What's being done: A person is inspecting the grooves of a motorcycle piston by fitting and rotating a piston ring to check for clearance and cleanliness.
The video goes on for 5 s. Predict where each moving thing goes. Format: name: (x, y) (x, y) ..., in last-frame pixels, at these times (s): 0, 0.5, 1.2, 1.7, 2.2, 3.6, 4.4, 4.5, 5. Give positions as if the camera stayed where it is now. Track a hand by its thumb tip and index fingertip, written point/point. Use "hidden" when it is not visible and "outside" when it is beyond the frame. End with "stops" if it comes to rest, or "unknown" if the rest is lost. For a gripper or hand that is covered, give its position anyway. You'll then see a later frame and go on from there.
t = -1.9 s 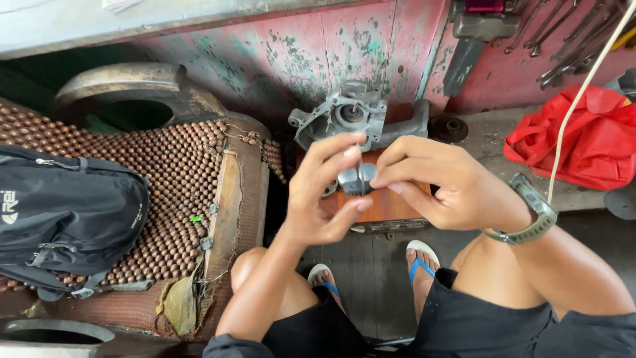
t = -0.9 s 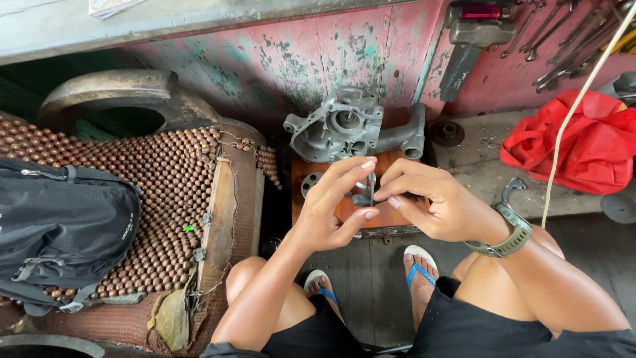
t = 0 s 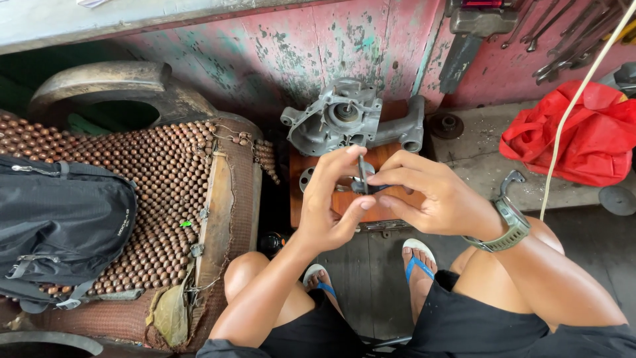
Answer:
thin metal piston ring: (364, 175) (352, 161) (370, 102) (352, 96) (355, 96) (356, 115) (362, 137) (354, 154) (349, 161)
black and blue toothbrush: (385, 187) (372, 181) (374, 116) (354, 113) (359, 114) (356, 148) (362, 153) (359, 169) (363, 180)
left hand: (369, 196)/(355, 147) (358, 183)/(311, 138) (411, 212)/(412, 184) (394, 204)/(391, 181) (396, 202)/(405, 173) (414, 222)/(398, 200) (329, 170)/(325, 130) (344, 179)/(326, 125) (352, 180)/(341, 136)
right hand: (379, 194)/(367, 182) (348, 184)/(352, 175) (347, 115)/(350, 106) (325, 112)/(330, 105) (329, 111)/(333, 108) (350, 134)/(341, 130) (333, 160)/(334, 143) (335, 175)/(336, 160) (344, 180)/(348, 177)

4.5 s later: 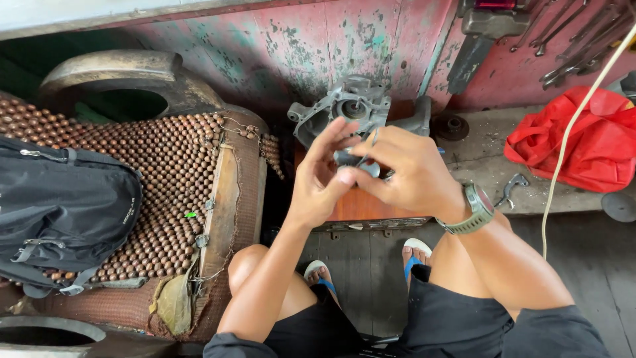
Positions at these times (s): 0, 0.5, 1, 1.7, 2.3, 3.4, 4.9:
thin metal piston ring: (368, 147) (361, 155) (349, 150) (358, 158) (356, 160) (366, 164) (361, 168)
black and blue toothbrush: (373, 162) (375, 174) (379, 168) (384, 164) (388, 158) (391, 162) (384, 165)
left hand: (356, 172)/(340, 118) (364, 173)/(354, 129) (355, 170)/(345, 125) (364, 181)/(343, 132) (364, 185)/(339, 134) (375, 190)/(350, 133) (378, 179)/(338, 144)
right hand: (348, 167)/(350, 152) (356, 173)/(361, 170) (361, 171)/(351, 163) (367, 165)/(359, 163) (368, 160)/(359, 155) (369, 164)/(367, 159) (359, 169)/(366, 161)

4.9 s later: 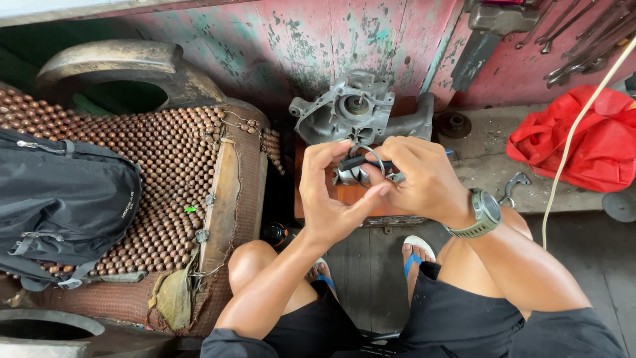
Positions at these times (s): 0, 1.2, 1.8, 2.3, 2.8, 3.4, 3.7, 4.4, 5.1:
left hand: (384, 176)/(344, 140) (385, 180)/(347, 140) (379, 178)/(343, 142) (367, 174)/(344, 141) (373, 174)/(345, 139) (377, 175)/(335, 133) stops
right hand: (364, 165)/(371, 158) (370, 156)/(373, 145) (367, 169)/(372, 149) (368, 157)/(375, 153) (369, 151)/(374, 149) (367, 161)/(370, 150) (365, 160)/(371, 151) (366, 162)/(367, 154) (364, 161)/(364, 154)

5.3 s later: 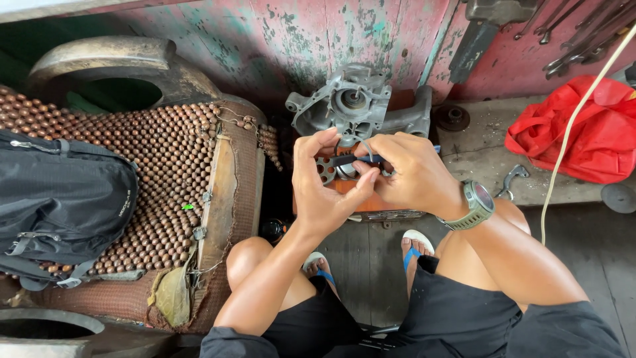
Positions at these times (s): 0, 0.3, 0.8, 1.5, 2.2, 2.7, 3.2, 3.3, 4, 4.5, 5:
left hand: (371, 167)/(330, 130) (371, 167)/(332, 131) (377, 172)/(338, 134) (375, 173)/(341, 136) (372, 174)/(341, 130) (372, 175)/(346, 132) (374, 179)/(350, 135) (375, 176)/(349, 134) (369, 175)/(347, 133) (371, 179)/(350, 136) (371, 182)/(351, 137)
right hand: (363, 163)/(361, 152) (360, 166)/(362, 156) (361, 159)/(362, 152) (357, 164)/(370, 159) (357, 167)/(361, 158) (356, 167)/(357, 159) (356, 167)/(355, 160) (358, 166)/(355, 160) (362, 175)/(359, 165) (364, 163)/(357, 160) (366, 172)/(359, 171)

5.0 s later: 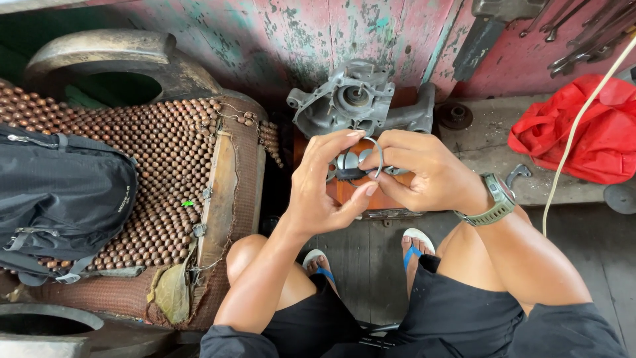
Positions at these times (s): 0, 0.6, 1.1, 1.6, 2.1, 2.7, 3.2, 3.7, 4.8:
thin metal piston ring: (364, 160) (362, 161) (358, 156) (357, 153) (356, 155) (351, 151) (347, 150) (344, 149) (338, 150)
left hand: (375, 181)/(356, 135) (373, 181)/(354, 135) (372, 179)/(356, 133) (368, 177)/(354, 132) (368, 178)/(352, 132) (359, 177)/(339, 134) (361, 176)/(336, 133) (359, 173)/(329, 132) (353, 174)/(337, 135)

